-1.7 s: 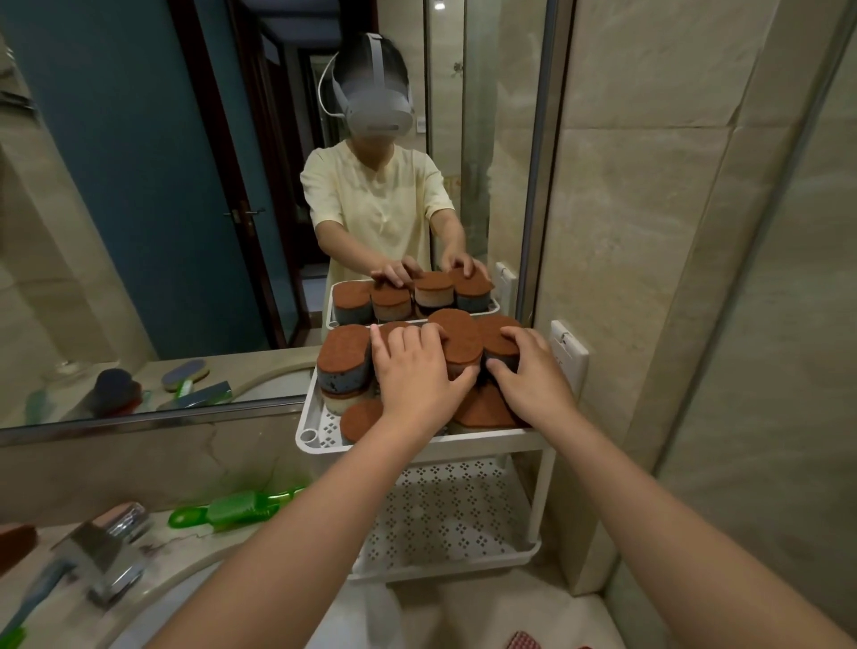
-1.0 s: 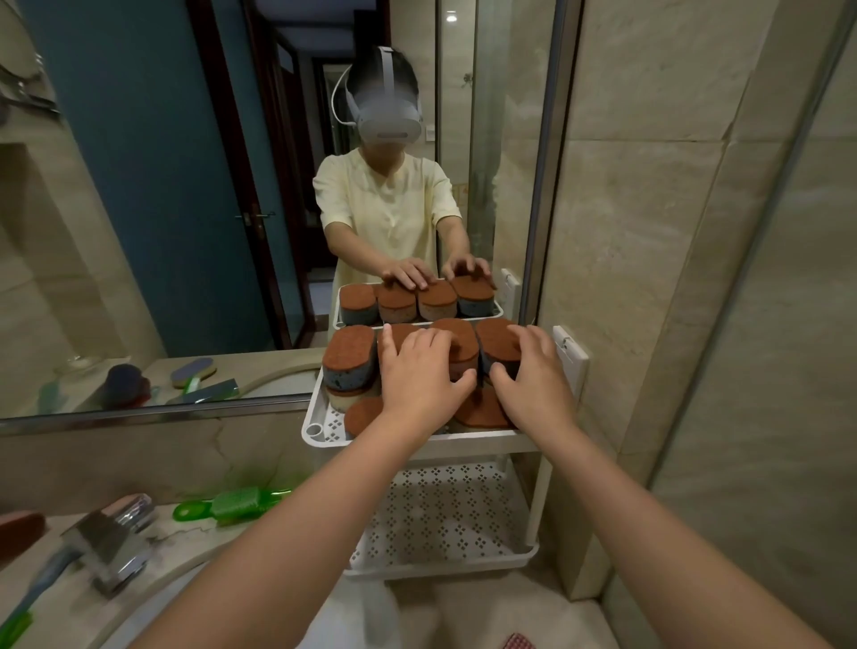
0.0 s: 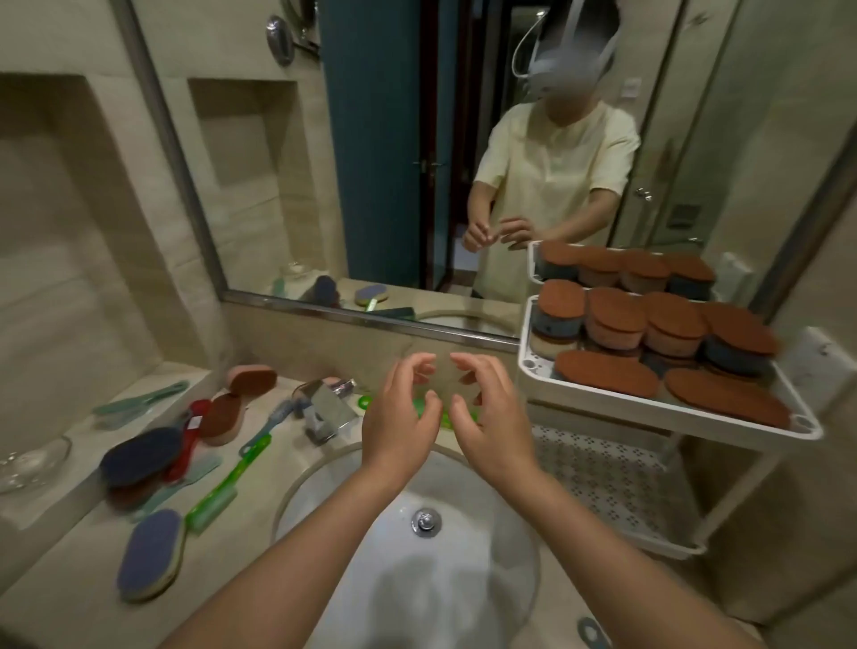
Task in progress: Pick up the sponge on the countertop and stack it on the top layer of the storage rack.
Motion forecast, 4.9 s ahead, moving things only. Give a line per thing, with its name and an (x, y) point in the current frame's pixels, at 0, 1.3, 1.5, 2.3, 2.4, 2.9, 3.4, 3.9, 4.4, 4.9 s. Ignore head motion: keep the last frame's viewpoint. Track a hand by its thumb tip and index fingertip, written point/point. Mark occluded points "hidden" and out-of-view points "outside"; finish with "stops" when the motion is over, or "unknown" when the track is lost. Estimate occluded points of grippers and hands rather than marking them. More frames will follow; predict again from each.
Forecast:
pink sponge with brown top: (252, 380) (252, 380) (252, 380) (262, 372) (263, 365) (272, 364) (333, 344) (465, 344) (591, 335) (627, 351)
pink sponge with purple and brown faces: (307, 392) (307, 392) (307, 392) (287, 374) (283, 361) (294, 353) (376, 347) (499, 345) (655, 361) (713, 369)
left hand: (431, 394)/(436, 359) (232, 385)/(234, 367) (240, 381)/(236, 361) (247, 372)/(252, 355) (246, 363)/(246, 351) (242, 358)/(248, 337) (300, 349)/(309, 323) (463, 324)/(448, 334) (617, 359)/(579, 321) (624, 372)/(646, 321)
right hand: (455, 397)/(449, 358) (265, 391)/(272, 369) (274, 390)/(281, 373) (291, 372)/(296, 369) (280, 362)/(291, 353) (288, 328)/(288, 327) (366, 312)/(374, 316) (503, 305)/(481, 314) (668, 347)/(655, 315) (711, 385)/(714, 335)

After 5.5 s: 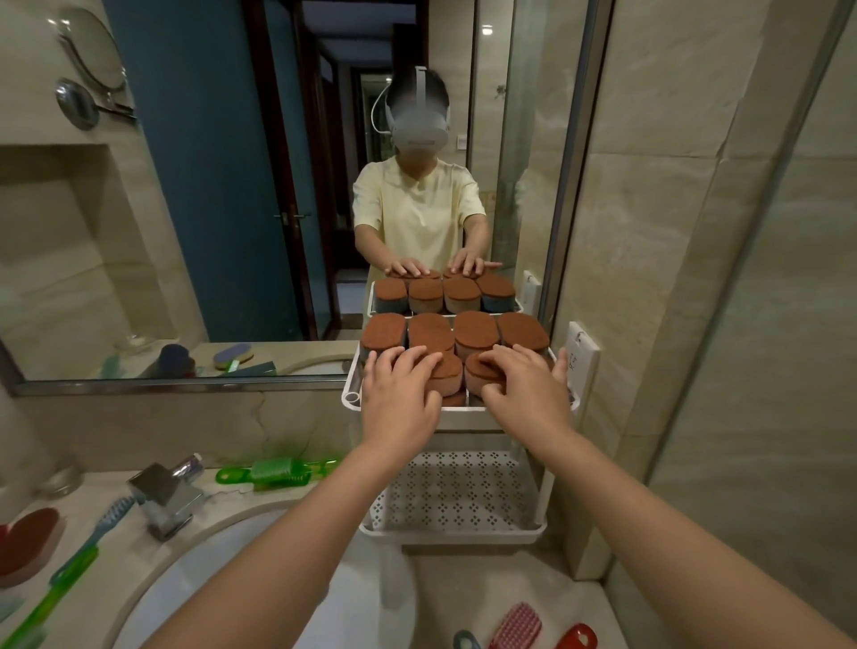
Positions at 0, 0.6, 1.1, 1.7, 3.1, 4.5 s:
pink sponge with purple and brown faces: (493, 373) (510, 376) stops
blue sponge with navy and brown faces: outside outside outside outside outside (24, 496)
yellow sponge with purple and brown faces: outside outside outside outside outside (63, 486)
left hand: (430, 384)/(438, 349) (372, 397)/(387, 361) (153, 474)/(173, 431) outside outside (0, 515)/outside
right hand: (489, 381)/(476, 353) (425, 381)/(409, 348) (201, 442)/(186, 411) outside outside (77, 496)/(115, 460)

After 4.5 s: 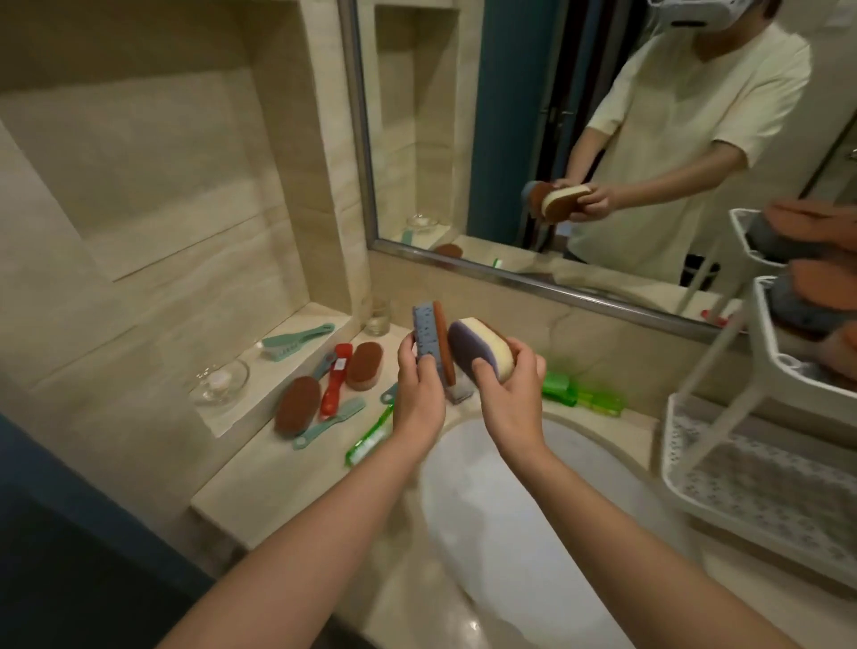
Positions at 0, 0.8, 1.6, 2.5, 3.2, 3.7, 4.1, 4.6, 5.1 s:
blue sponge with navy and brown faces: (433, 343) (745, 264) outside outside outside outside stops
yellow sponge with purple and brown faces: (481, 349) outside outside outside outside outside stops
left hand: (425, 353)/(413, 328) (775, 269)/(722, 242) outside outside outside outside (657, 326)/(684, 301) (428, 351)/(436, 328) (329, 384)/(328, 364)
right hand: (480, 360)/(502, 338) outside outside outside outside outside (720, 336)/(713, 285) (469, 352)/(454, 318) (362, 380)/(350, 356)

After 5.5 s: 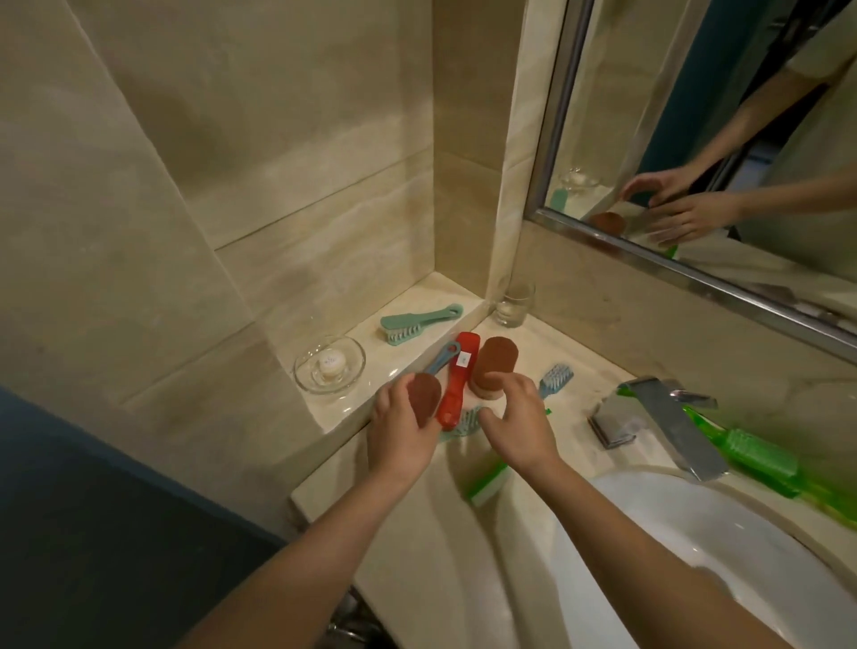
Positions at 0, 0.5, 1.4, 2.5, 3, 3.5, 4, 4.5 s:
blue sponge with brown top: (419, 400) (418, 401) (499, 350) hidden hidden hidden outside hidden
pink sponge with brown top: (493, 365) (497, 358) (553, 353) hidden hidden hidden hidden hidden
left hand: (436, 417)/(413, 374) (426, 432)/(422, 378) (503, 363)/(485, 329) unknown
right hand: (481, 408)/(481, 378) (465, 377)/(466, 352) (541, 358)/(552, 328) unknown

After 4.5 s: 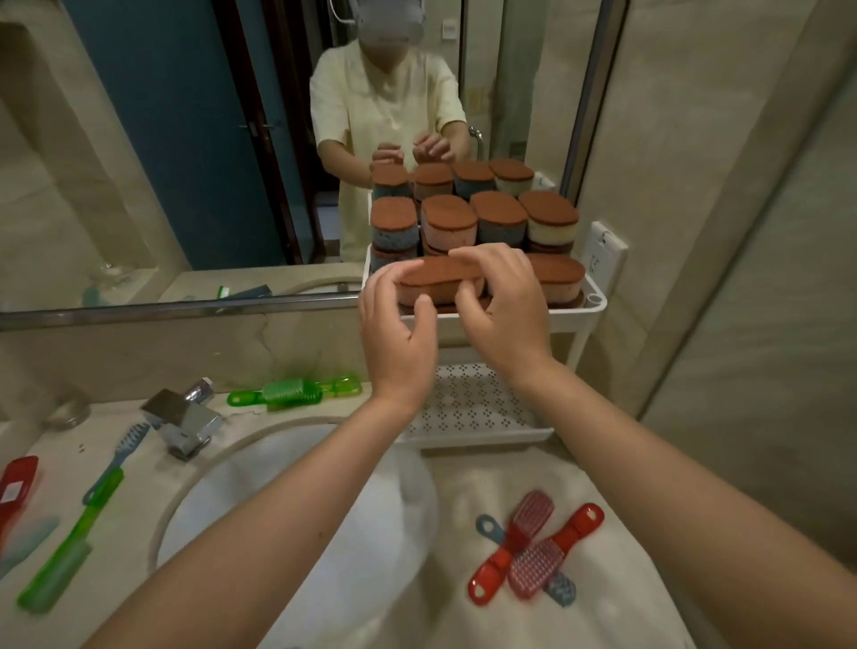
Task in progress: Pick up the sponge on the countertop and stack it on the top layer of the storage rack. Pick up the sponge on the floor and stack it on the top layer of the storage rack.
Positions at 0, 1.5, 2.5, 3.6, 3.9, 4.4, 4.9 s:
left hand: (422, 296)/(421, 265) outside outside outside outside outside outside
right hand: (468, 278)/(453, 253) outside outside outside outside outside outside

